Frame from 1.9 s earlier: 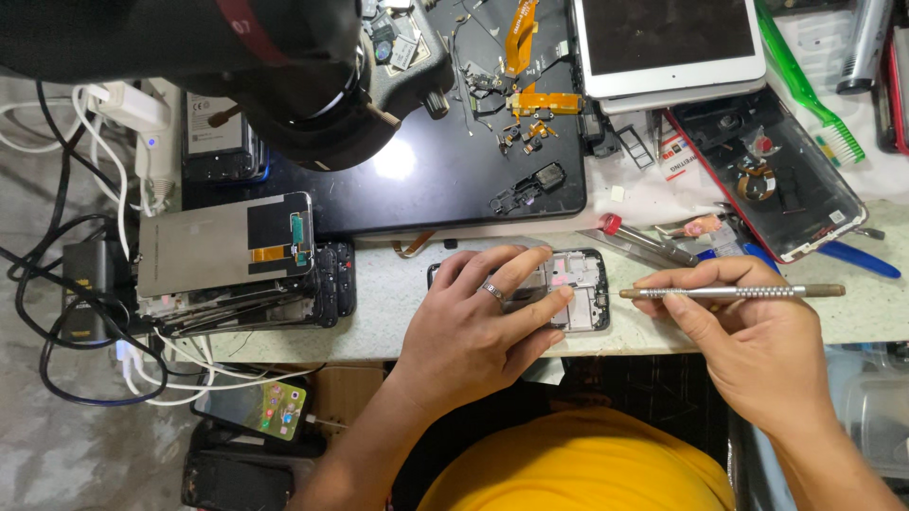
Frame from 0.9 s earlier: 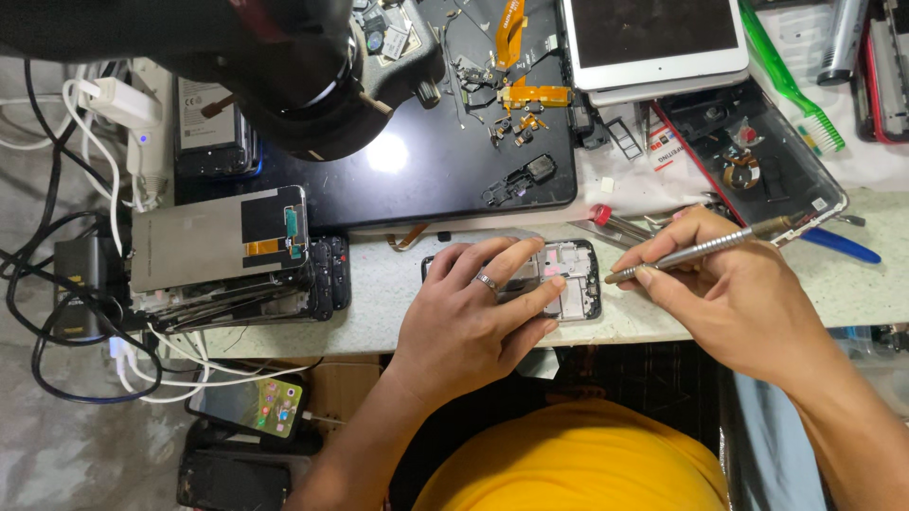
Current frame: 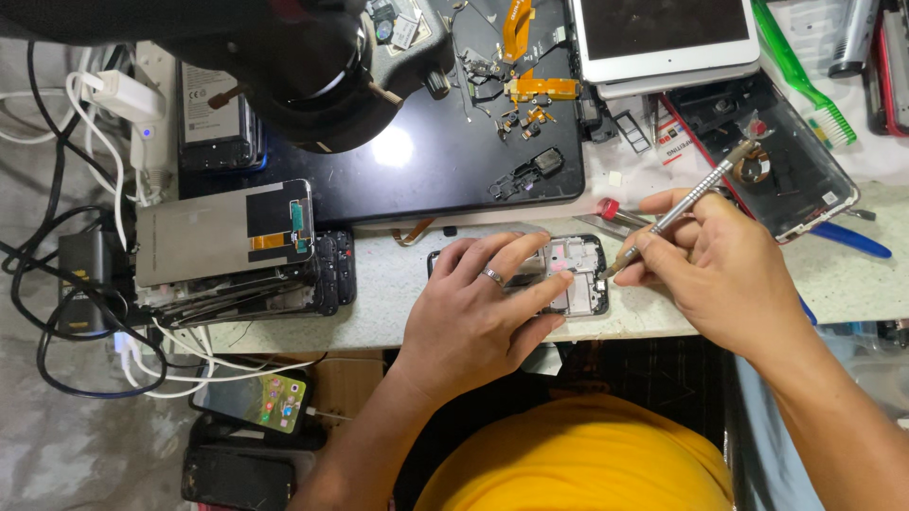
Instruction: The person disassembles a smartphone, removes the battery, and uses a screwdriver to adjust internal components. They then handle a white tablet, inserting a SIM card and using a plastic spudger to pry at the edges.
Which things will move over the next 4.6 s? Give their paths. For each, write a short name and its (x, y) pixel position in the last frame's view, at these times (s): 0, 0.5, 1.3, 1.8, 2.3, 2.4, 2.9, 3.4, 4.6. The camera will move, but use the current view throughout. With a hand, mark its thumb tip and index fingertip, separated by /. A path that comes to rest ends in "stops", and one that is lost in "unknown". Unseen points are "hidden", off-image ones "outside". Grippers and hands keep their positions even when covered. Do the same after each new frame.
silver precision screwdriver: (682, 207) (676, 205) (695, 231) (693, 283) (673, 266) (671, 283) (838, 186) (889, 126) (643, 235)
left hand: (560, 322)/(567, 282) (558, 317)/(592, 282) (556, 314)/(592, 286) (561, 316)/(592, 293) (558, 321)/(575, 265) (561, 321)/(573, 266) (558, 321)/(567, 267) (560, 324)/(566, 269) (558, 321)/(559, 269)
right hand: (643, 237)/(642, 214) (641, 235)/(637, 210) (649, 258)/(658, 236) (655, 273)/(642, 275) (634, 280)/(638, 277) (637, 293)/(636, 291) (765, 202)/(771, 178) (813, 157)/(823, 133) (618, 243)/(619, 226)

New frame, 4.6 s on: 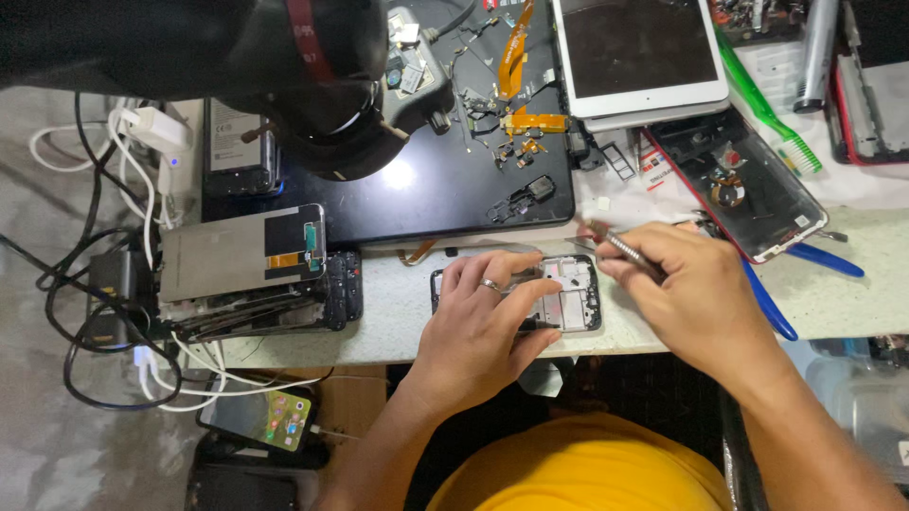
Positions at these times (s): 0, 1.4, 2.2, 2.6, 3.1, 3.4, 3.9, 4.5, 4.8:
silver precision screwdriver: (632, 255) (636, 67) (807, 113) (632, 281) (633, 289) (640, 286) (654, 289) (661, 284) (660, 276)
silver and black smartphone midframe: (516, 297) (515, 299) (515, 292) (517, 292) (517, 297) (519, 299) (536, 297) (542, 294) (543, 290)
left hand: (553, 338)/(553, 287) (555, 340)/(553, 291) (554, 335)/(552, 284) (556, 335)/(551, 280) (477, 356)/(462, 264) (464, 358)/(452, 279) (478, 346)/(436, 266) (479, 352)/(436, 278) (457, 309)/(448, 276)
right hand: (609, 263)/(610, 247) (617, 98)/(630, 96) (738, 145)/(745, 148) (613, 294)/(609, 276) (606, 302)/(608, 288) (607, 301)/(607, 281) (604, 327)/(613, 273) (618, 322)/(630, 272) (625, 287)/(638, 275)

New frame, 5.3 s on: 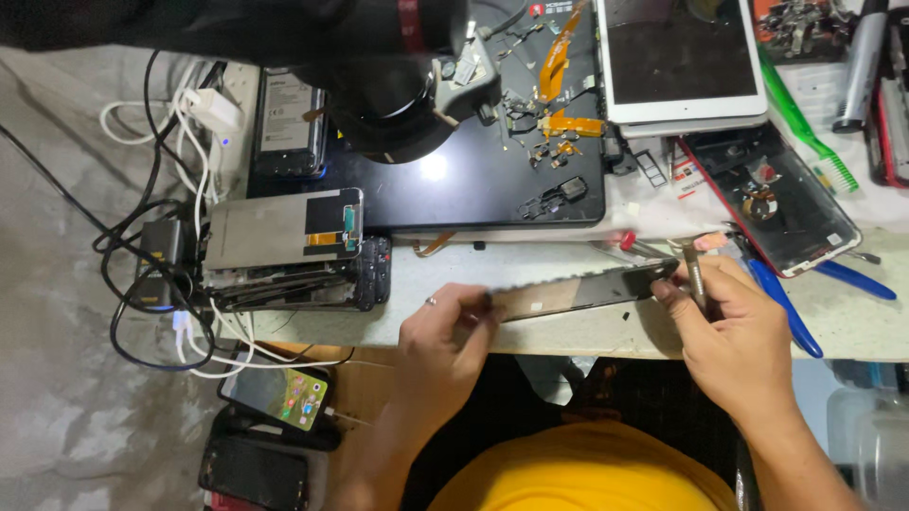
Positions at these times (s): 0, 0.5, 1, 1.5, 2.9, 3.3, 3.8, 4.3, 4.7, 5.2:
silver precision screwdriver: (696, 281) (694, 276) (669, 264) (666, 264) (734, 267) (747, 280) (742, 277) (731, 279) (702, 259) (685, 239)
silver and black smartphone midframe: (582, 291) (623, 345) (644, 342) (646, 326) (586, 276) (593, 287) (594, 285) (578, 295) (568, 354) (576, 332)
left hand: (495, 310)/(488, 297) (575, 427)/(571, 407) (657, 453)/(630, 417) (672, 429)/(639, 390) (500, 289)/(499, 259) (497, 287)/(502, 265) (497, 288)/(506, 271) (483, 280)/(487, 259) (483, 282)/(492, 277) (505, 258)/(504, 274)
right hand: (662, 286)/(667, 268) (666, 282)/(663, 255) (655, 276)/(652, 252) (652, 277)/(646, 252) (688, 283)/(692, 258) (692, 299)/(704, 271) (689, 294)/(699, 269) (713, 292)/(703, 273) (700, 277)/(709, 255) (645, 325)/(653, 283)

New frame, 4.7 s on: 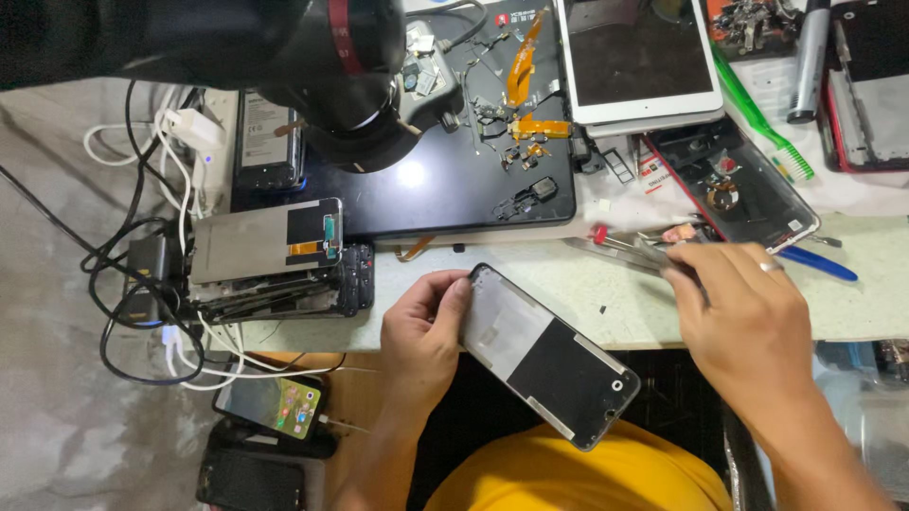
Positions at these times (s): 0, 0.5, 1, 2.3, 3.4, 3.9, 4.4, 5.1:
silver precision screwdriver: (673, 255) (660, 237) stops
silver and black smartphone midframe: (548, 355) (532, 337) (547, 292) (529, 304) hidden (904, 74) outside outside
stack of phone frames with red back cover: (869, 88) (869, 88) (869, 88) (869, 88) (869, 88) (869, 88) (904, 83) outside
left hand: (462, 288)/(472, 283) (481, 264)/(482, 280) (497, 279)/(495, 251) (485, 298)/(494, 288) (532, 317)/(528, 303) stops
right hand: (669, 274)/(675, 252) (619, 323)/(624, 281) (636, 315)/(629, 287) (590, 353)/(618, 283) unknown

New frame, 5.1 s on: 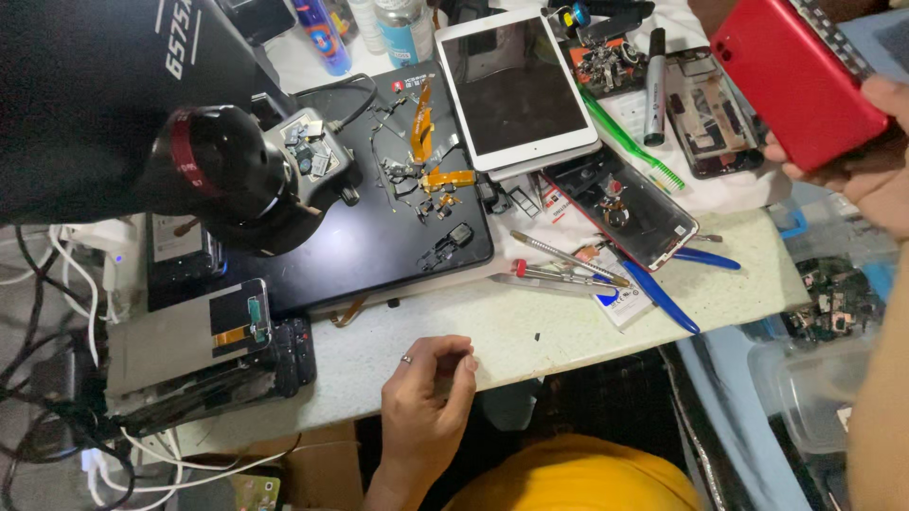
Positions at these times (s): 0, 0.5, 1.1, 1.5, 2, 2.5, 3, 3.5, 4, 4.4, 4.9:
silver and black smartphone midframe: (835, 43) (830, 45) (712, 102) (724, 103) (731, 64) stops
stack of phone frames with red back cover: (795, 81) (790, 79) (704, 110) (716, 110) (727, 69) stops
white tablet with home button: (516, 87) (516, 87) (516, 87) (516, 87) (516, 87) (513, 68) (519, 55) (515, 43) stops
long white tablet with cracked screen: (543, 162) (543, 162) (543, 162) (543, 162) (543, 162) (542, 145) (548, 119) (562, 99) (608, 142) (616, 142) (724, 201)
left hand: (468, 358)/(464, 347) (467, 362)/(462, 350) (468, 360)/(461, 347) (474, 357)/(469, 343) (471, 334)/(469, 325) (493, 156)/(484, 114) (498, 132)/(495, 120) (487, 127)/(497, 101) (476, 124)/(487, 90) (473, 113)/(484, 77) (477, 107)/(487, 78)
right hand: (862, 81)/(796, 101) (837, 81)/(797, 96) (681, 164)/(734, 123) (684, 157)/(764, 107) (577, 119)/(606, 91) (573, 129)/(592, 94) (575, 120)/(576, 104) (631, 82)/(626, 93) (718, 128)/(702, 139) (725, 126)/(730, 150) (861, 177)/(812, 207)

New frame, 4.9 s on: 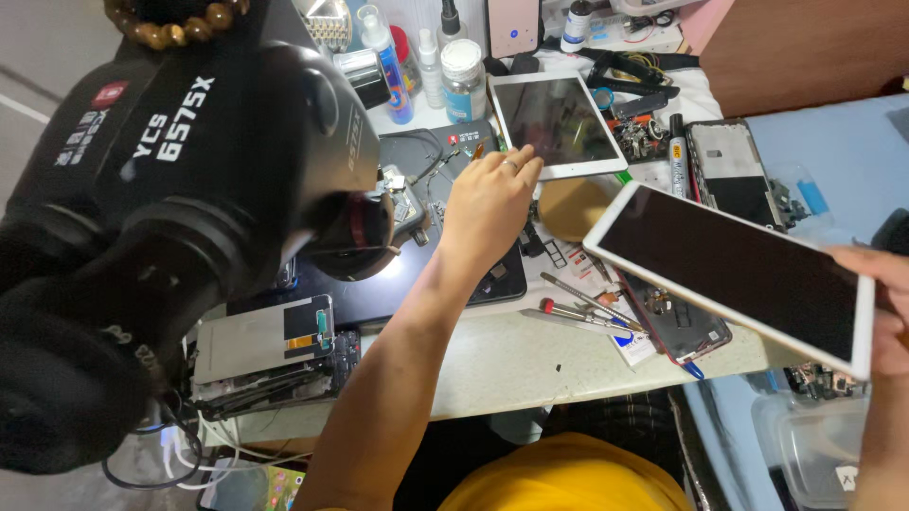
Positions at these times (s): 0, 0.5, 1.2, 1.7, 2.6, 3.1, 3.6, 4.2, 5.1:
long white tablet with cracked screen: (730, 274) (665, 318) (557, 386) (532, 374) (522, 362) (523, 360) (529, 357) (546, 370) (637, 307)
round yellow disc: (577, 207) (577, 207) (577, 207) (568, 213) (644, 190) outside hidden hidden hidden
left hand: (522, 183)/(533, 161) (530, 223)/(541, 205) (456, 340)/(480, 336) (423, 344)/(457, 344) (428, 340)/(459, 337) (431, 338)/(463, 335) (426, 343)/(456, 336) (416, 347)/(448, 326) (469, 299)/(506, 278)
right hand: (851, 270)/(808, 288) (780, 347)/(754, 332) (642, 367)/(631, 350) (587, 231)/(580, 217) (695, 183)/(701, 171) (905, 306)/(902, 306) unknown

